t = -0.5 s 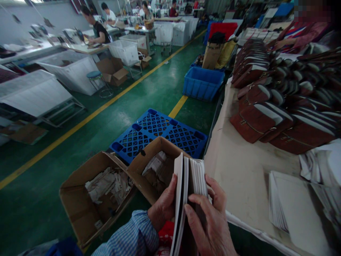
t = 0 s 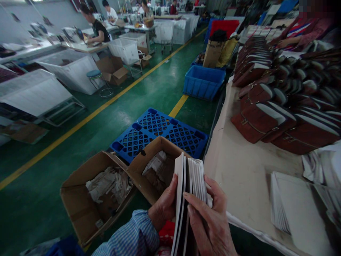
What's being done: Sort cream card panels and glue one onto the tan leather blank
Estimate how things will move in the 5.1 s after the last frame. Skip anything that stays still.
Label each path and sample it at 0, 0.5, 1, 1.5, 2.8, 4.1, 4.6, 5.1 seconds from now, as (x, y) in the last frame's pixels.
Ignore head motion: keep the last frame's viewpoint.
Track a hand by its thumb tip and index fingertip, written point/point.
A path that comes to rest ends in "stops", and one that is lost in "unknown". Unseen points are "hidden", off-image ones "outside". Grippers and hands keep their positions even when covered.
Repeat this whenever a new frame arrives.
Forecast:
thick stack of cream card panels: (189, 201) (189, 201) (190, 201) (192, 200) (279, 222) (325, 211) (319, 211) (314, 208)
right hand: (194, 207)/(184, 197) (196, 207)/(187, 196) (199, 207)/(192, 198) (200, 208)/(192, 197) (289, 250)/(283, 222) outside/(312, 239) (326, 236)/(307, 227) unknown

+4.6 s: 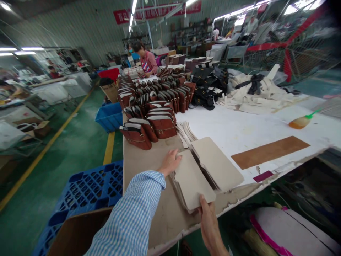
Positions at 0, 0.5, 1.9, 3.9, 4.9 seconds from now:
left hand: (182, 156)/(180, 151) outside outside outside outside

